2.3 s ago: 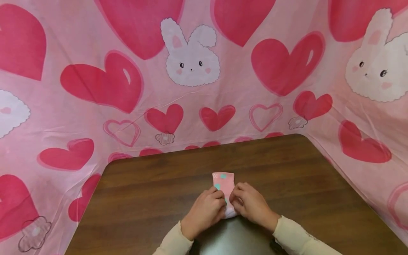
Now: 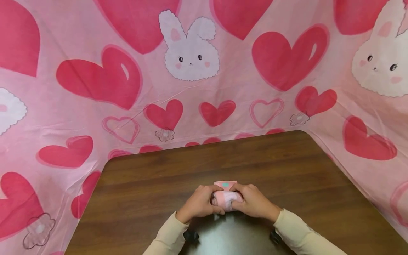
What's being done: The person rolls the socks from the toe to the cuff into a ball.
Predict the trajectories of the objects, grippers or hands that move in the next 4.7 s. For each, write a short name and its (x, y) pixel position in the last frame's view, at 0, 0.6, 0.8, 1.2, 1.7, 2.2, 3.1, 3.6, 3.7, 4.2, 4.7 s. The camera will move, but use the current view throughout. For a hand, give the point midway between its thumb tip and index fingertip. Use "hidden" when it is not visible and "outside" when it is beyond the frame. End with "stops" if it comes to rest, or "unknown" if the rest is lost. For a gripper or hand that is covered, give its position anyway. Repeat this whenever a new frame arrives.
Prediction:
pair of pink patterned socks: (226, 197) (227, 199) (228, 200) (231, 199) (229, 199) (229, 198) (227, 194) (227, 193) (227, 194) (223, 182) (227, 178)
left hand: (225, 205) (223, 201) (223, 197) (229, 200) (227, 205) (226, 205) (227, 198) (224, 194) (224, 195) (222, 184) (225, 179)
right hand: (232, 202) (232, 196) (232, 195) (234, 194) (233, 207) (231, 209) (229, 197) (227, 192) (227, 191) (235, 171) (231, 176)

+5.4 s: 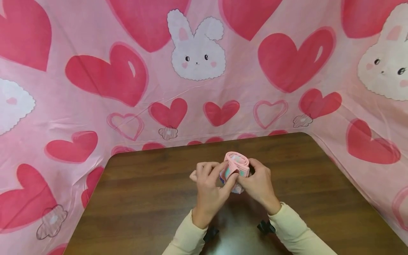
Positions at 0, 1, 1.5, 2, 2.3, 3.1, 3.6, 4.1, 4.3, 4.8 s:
pair of pink patterned socks: (235, 171) (237, 176) (239, 180) (235, 194) (234, 201) (226, 199) (226, 199) (240, 179) stops
left hand: (234, 171) (231, 174) (231, 175) (232, 178) (237, 185) (225, 174) (223, 174) (229, 183) (231, 182) (225, 184)
right hand: (237, 170) (238, 177) (240, 183) (237, 197) (236, 203) (228, 198) (226, 198) (240, 183) stops

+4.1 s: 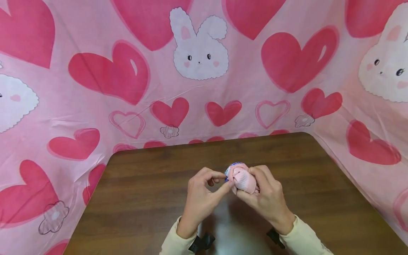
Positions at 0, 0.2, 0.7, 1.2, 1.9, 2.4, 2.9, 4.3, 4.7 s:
pair of pink patterned socks: (242, 178) (241, 177) (242, 177) (246, 182) (249, 186) (253, 188) (245, 173) (243, 169) (238, 167)
left hand: (230, 182) (232, 181) (227, 183) (225, 189) (233, 181) (239, 183) (245, 186) (242, 169) (236, 167)
right hand: (242, 182) (243, 182) (244, 183) (251, 183) (261, 189) (267, 187) (258, 167) (253, 166) (251, 171)

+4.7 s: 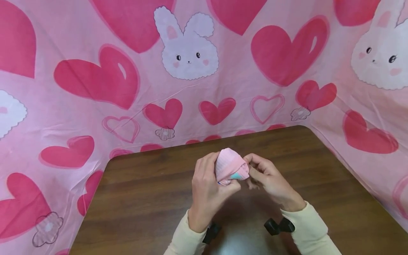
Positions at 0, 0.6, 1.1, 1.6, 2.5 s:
pair of pink patterned socks: (231, 166) (228, 168) (225, 168) (222, 165) (224, 165)
right hand: (245, 170) (246, 167) (243, 168) (236, 175) (243, 166)

